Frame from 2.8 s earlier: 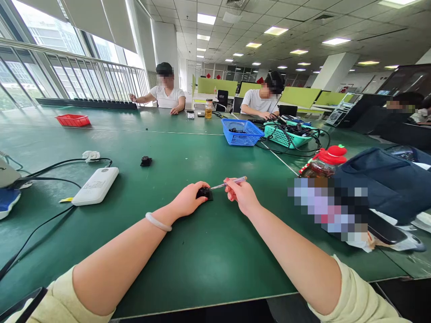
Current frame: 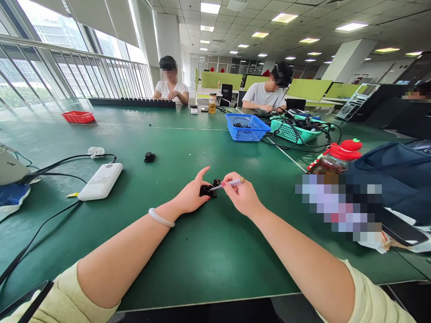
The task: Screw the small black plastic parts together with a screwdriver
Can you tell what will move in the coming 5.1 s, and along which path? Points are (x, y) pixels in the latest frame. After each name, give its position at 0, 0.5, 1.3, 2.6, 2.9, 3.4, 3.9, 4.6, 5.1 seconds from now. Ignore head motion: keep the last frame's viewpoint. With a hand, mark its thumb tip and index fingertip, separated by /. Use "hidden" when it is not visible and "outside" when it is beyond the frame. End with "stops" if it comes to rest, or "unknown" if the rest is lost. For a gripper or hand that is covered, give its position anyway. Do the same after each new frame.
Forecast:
black plastic housing: (206, 190) (204, 190) (203, 190) (203, 189) (203, 185) (195, 188) (210, 191) (143, 168) (142, 166)
black plastic insert: hidden (210, 190) (210, 190) (210, 190) (138, 176) stops
left hand: (208, 198)/(209, 167) (209, 199)/(207, 188) (209, 197)/(207, 188) (211, 195)/(211, 186) (206, 187)/(208, 174) (204, 192)/(193, 185) (218, 197)/(220, 185) (147, 171)/(146, 168) (143, 165)/(144, 161)
right hand: (222, 182)/(223, 188) (227, 178)/(234, 168) (224, 185)/(224, 172) (220, 182)/(216, 176) (232, 176)/(230, 175) (232, 174)/(230, 173) (228, 177)/(227, 177) (235, 175)/(234, 176) (234, 176)/(233, 177)

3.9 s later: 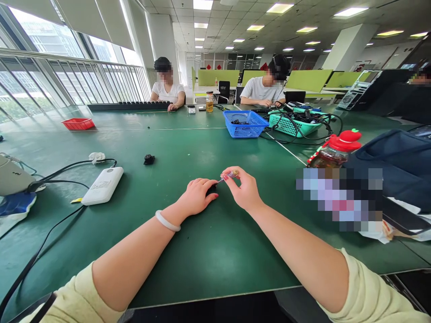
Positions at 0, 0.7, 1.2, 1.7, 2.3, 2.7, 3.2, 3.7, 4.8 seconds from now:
black plastic housing: (209, 189) (143, 171) (142, 168) (130, 167) (132, 174) (136, 177) (138, 177) (138, 177) (131, 178)
left hand: (217, 195)/(219, 183) (147, 173)/(146, 170) (142, 167)/(144, 164) (139, 168)/(135, 161) (132, 165)/(129, 169) (137, 165)/(133, 170) (140, 165)/(135, 170) (140, 168)/(135, 175) (132, 180)/(122, 175)

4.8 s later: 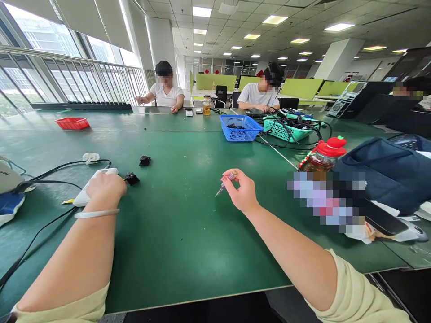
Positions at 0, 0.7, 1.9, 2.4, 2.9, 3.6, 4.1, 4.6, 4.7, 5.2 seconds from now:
small lilac screwdriver: (225, 185) (224, 185) (219, 185) (217, 192) (212, 199) (223, 187) (220, 196) (214, 206) (215, 202) (220, 192)
black plastic housing: (126, 179) (133, 175) (201, 192) stops
left hand: (126, 182)/(117, 176) (139, 175)/(129, 168) (207, 197)/(207, 190) stops
right hand: (225, 178)/(223, 177) (224, 178)/(223, 178) (221, 185)/(220, 182) (216, 194)/(213, 195) (213, 202)/(208, 207) (224, 185)/(225, 184) (219, 196)/(216, 197) (216, 203)/(211, 210) (217, 200)/(213, 206) (221, 193)/(218, 195)

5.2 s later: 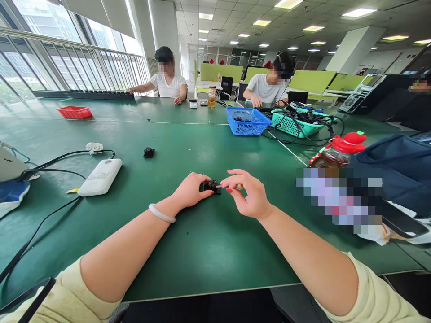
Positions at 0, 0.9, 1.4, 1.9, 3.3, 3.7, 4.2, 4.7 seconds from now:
small lilac screwdriver: (229, 187) (228, 180) (228, 182) (223, 183) (234, 168) (236, 174) stops
black plastic housing: (208, 187) (207, 187) (207, 187) (206, 187) (198, 185) (178, 177) (158, 168) (133, 157)
black plastic insert: hidden (213, 188) (213, 187) (213, 189) (137, 169) stops
left hand: (213, 192)/(212, 185) (213, 194)/(213, 185) (213, 194)/(213, 185) (214, 193)/(213, 185) (205, 184)/(199, 179) (223, 196)/(223, 182) (162, 171)/(165, 167) (138, 157)/(138, 152)
right hand: (230, 188)/(227, 190) (227, 178)/(228, 178) (228, 180)/(226, 179) (221, 184)/(220, 183) (234, 166)/(234, 167) (238, 169)/(239, 169) stops

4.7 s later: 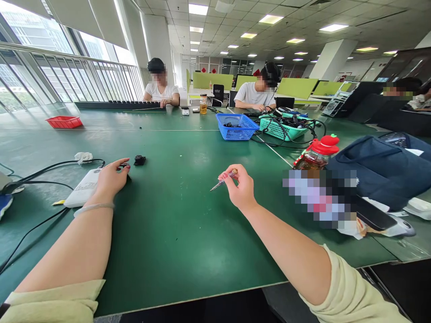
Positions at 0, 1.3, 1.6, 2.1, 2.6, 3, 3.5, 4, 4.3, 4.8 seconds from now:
black plastic housing: (123, 166) (121, 173) (121, 173) (125, 176) (117, 167) (126, 172) (127, 172) (127, 172) (126, 174) (171, 175)
left hand: (129, 166)/(128, 161) (130, 169)/(116, 172) (131, 169)/(116, 172) (130, 170)/(108, 173) (123, 172)/(114, 172) (125, 175)/(124, 166) (127, 175)/(126, 167) (133, 174)/(124, 169) (134, 175)/(122, 175) (170, 178)/(169, 163)

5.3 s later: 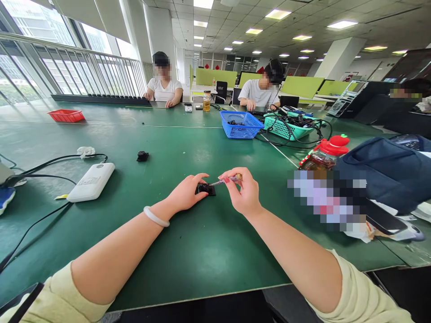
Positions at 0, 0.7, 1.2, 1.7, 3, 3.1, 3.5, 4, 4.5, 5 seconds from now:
small lilac screwdriver: (225, 180) (220, 187) (207, 208) (215, 195) (228, 174) (228, 174) (229, 175) (223, 180) (205, 203) (212, 193)
right hand: (226, 177)/(228, 176) (220, 189)/(218, 189) (209, 205)/(202, 211) (217, 196)/(210, 199) (227, 168)/(234, 168) (230, 165)/(237, 167) (235, 163)/(240, 167) (225, 178)/(227, 179) (210, 203)/(203, 210) (214, 194)/(208, 198)

